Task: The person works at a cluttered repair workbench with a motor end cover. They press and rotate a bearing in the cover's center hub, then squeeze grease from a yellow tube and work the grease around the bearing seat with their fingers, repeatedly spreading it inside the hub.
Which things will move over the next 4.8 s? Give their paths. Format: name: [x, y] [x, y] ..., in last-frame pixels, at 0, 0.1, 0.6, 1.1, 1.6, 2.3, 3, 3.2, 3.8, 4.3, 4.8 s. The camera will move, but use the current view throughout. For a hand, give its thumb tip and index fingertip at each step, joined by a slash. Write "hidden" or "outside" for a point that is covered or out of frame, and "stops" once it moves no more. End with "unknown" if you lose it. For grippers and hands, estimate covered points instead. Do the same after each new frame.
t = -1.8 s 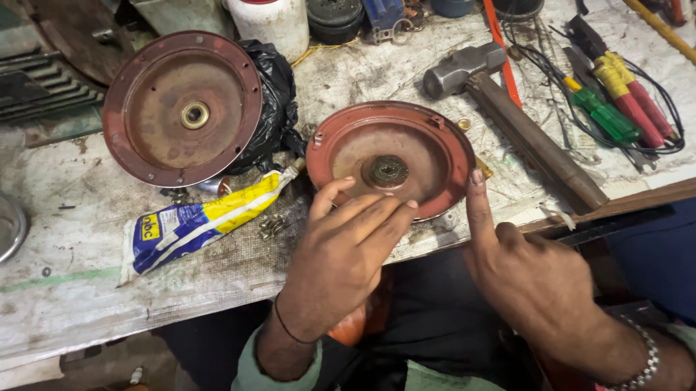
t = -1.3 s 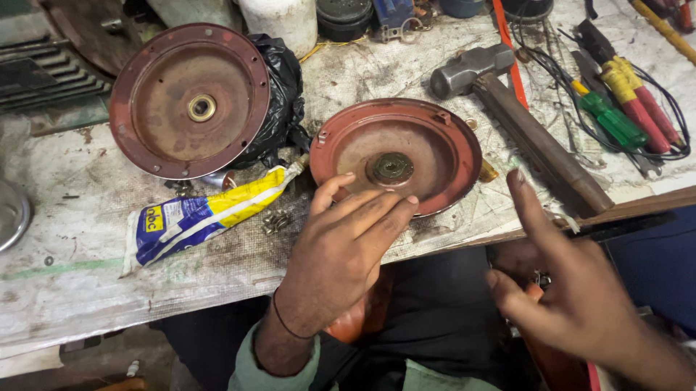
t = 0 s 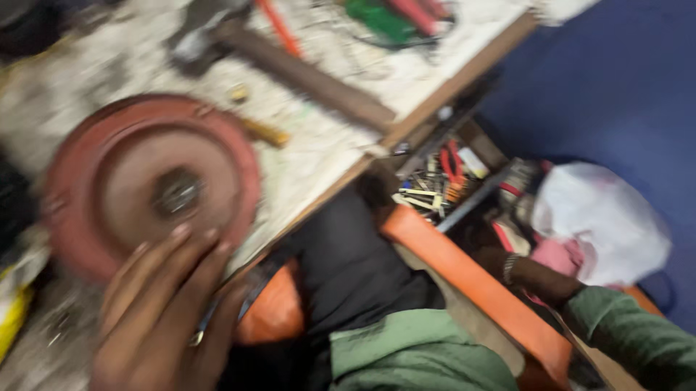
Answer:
red motor end cover with three lugs: [154, 190] [157, 192] [177, 190] stops
stained beige rag: hidden hidden hidden hidden hidden [378, 35] [343, 57] [346, 63] [485, 79] [420, 37] outside
left hand: [236, 285]/[217, 252] [261, 295]/[243, 261] [349, 333]/[327, 305] [361, 274]/[354, 257] [380, 257]/[379, 230] [449, 40]/outside [218, 45]/[248, 27] [221, 46]/[262, 34] [382, 225]/[334, 164] [206, 261]/[140, 221] [76, 275]/outside
right hand: [463, 282]/[458, 274] [460, 293]/[457, 285] [403, 235]/[404, 223] [364, 211]/[365, 198] [378, 187]/[380, 172] [418, 69]/[390, 18] [340, 121]/[336, 101] [352, 115]/[338, 70] [400, 12]/outside outside outside

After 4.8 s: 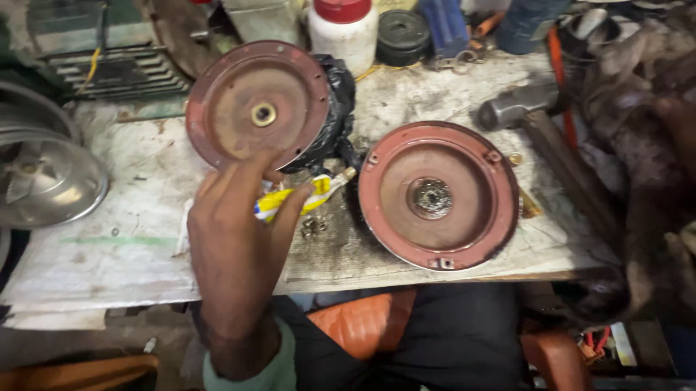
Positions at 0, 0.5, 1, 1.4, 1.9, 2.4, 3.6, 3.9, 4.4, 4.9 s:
red motor end cover with three lugs: [437, 195] [443, 194] [444, 184] [414, 61] [288, 76] stops
dark red motor end cover with rim holes: [257, 106] [260, 105] [245, 121] [284, 213] [432, 223] [427, 200] stops
stained beige rag: [642, 141] [609, 125] stops
small amber-handled screwdriver: [526, 201] [526, 201] [526, 201] [526, 201] [526, 201] [512, 192] [474, 207] [480, 211] [463, 214] [444, 213]
thin metal bearing shield ring: [263, 114] [265, 114] [251, 129] [288, 216] [422, 221] [425, 201] stops
left hand: [310, 198]/[281, 154] [281, 174]/[289, 153] [245, 170]/[256, 150] [246, 254]/[250, 246] [381, 270]/[402, 257] [406, 282]/[403, 253] [424, 286]/[426, 255] [419, 285]/[421, 253] [420, 285]/[421, 254] [422, 287]/[423, 259]
right hand: [628, 103]/[644, 83] [496, 158]/[501, 124] [510, 131]/[504, 156] [522, 16]/[500, 42] [344, 36]/[343, 45] [508, 191]/[509, 161] [478, 226]/[470, 203] [474, 231]/[468, 204] [478, 237]/[465, 208] [483, 245]/[469, 222]

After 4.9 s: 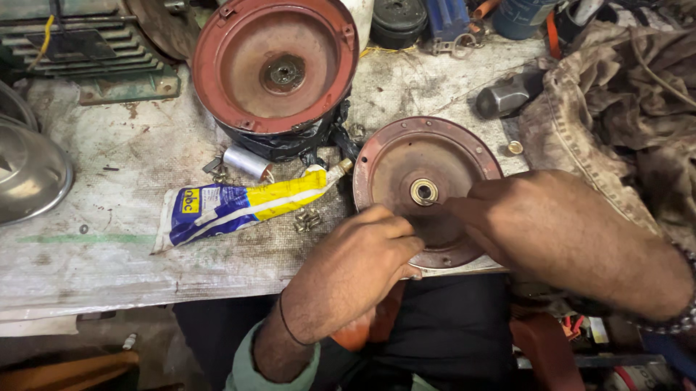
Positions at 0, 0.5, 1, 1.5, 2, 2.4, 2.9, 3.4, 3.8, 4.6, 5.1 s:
dark red motor end cover with rim holes: [428, 192] [428, 199] [428, 196] [435, 206] [428, 204] [428, 204] [431, 216] [428, 209] [433, 205] [427, 201] [430, 208]
left hand: [416, 279]/[417, 250] [422, 289]/[416, 273] [420, 286]/[413, 265] [425, 292]/[421, 282] [421, 293]/[417, 274] [420, 296]/[412, 283] [429, 315]/[420, 296] [419, 300]/[419, 280] [444, 322]/[446, 271] [419, 298]/[402, 248] [425, 311]/[412, 283]
right hand: [476, 234]/[462, 212] [476, 226]/[456, 216] [486, 239]/[452, 212] [500, 259]/[452, 220] [463, 220]/[444, 214] [472, 268]/[447, 225] [466, 240]/[447, 231] [445, 262]/[422, 241] [478, 254]/[464, 219] [479, 248]/[455, 216] [495, 239]/[446, 220]

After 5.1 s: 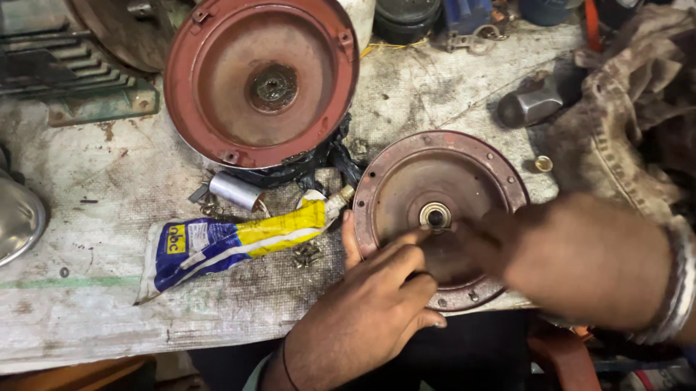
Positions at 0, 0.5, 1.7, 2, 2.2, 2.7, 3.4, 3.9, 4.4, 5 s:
small amber-handled screwdriver: [460, 214] [463, 201] [452, 216] [449, 219] [447, 219] [454, 216] [446, 215] [441, 215] [456, 208] [450, 210]
left hand: [436, 333]/[422, 303] [433, 317]/[417, 292] [435, 323]/[409, 287] [404, 308]/[420, 282] [407, 318]/[428, 284] [416, 312]/[431, 291] [416, 313]/[426, 293] [410, 310]/[426, 290] [418, 311]/[430, 290] [416, 310]/[431, 288]
right hand: [512, 250]/[458, 227] [474, 212]/[457, 207] [480, 219]/[453, 197] [500, 231]/[461, 208] [493, 234]/[462, 210] [475, 232]/[457, 208] [456, 229]/[458, 206] [450, 230]/[459, 205] [479, 223]/[459, 201] [463, 223]/[468, 202]

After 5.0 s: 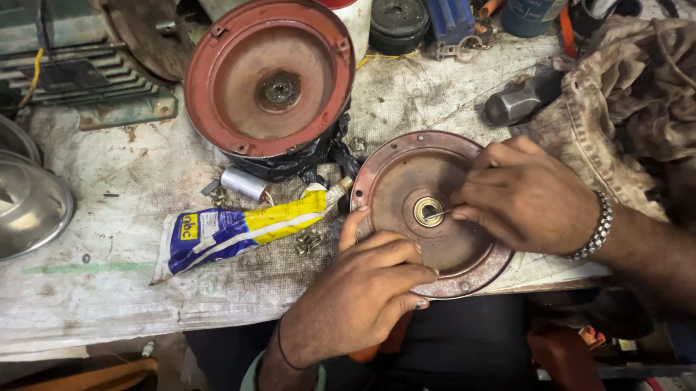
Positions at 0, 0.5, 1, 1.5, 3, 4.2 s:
small amber-handled screwdriver: [448, 212] [437, 209] [439, 202] [454, 179] [527, 110] [474, 131]
thin metal bearing shield ring: [428, 212] [415, 219] [415, 208] [428, 182] [455, 113] [455, 113]
left hand: [416, 306]/[430, 284] [419, 309]/[432, 283] [420, 307]/[433, 281] [423, 305]/[435, 280] [425, 304]/[437, 280] [320, 211]/[309, 184]
right hand: [461, 223]/[465, 203] [447, 223]/[450, 205] [446, 215]/[458, 197] [457, 195]/[469, 173] [510, 115]/[524, 97] [529, 207]/[555, 164]

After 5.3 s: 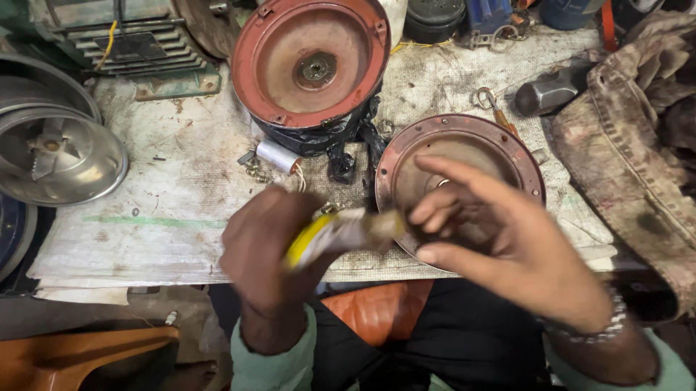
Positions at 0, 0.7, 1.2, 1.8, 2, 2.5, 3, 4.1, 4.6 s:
yellow and blue grease tube: [310, 239] [315, 203] [379, 154] [448, 171] [465, 176] [459, 185] [455, 187] [423, 192] [439, 191]
left hand: [364, 231]/[320, 199] [323, 215]/[303, 146] [424, 211]/[412, 163] [435, 231]/[437, 197] [436, 235]/[439, 202] [442, 232]/[418, 235] [430, 235]/[413, 243] [388, 208]/[388, 208] [407, 210]/[398, 204]
right hand: [428, 259]/[423, 161] [391, 277]/[394, 171] [422, 232]/[440, 135] [442, 228]/[453, 160] [440, 227]/[444, 181] [448, 222]/[445, 190] [505, 180]/[479, 155] [453, 241]/[438, 207] [454, 227]/[443, 206]

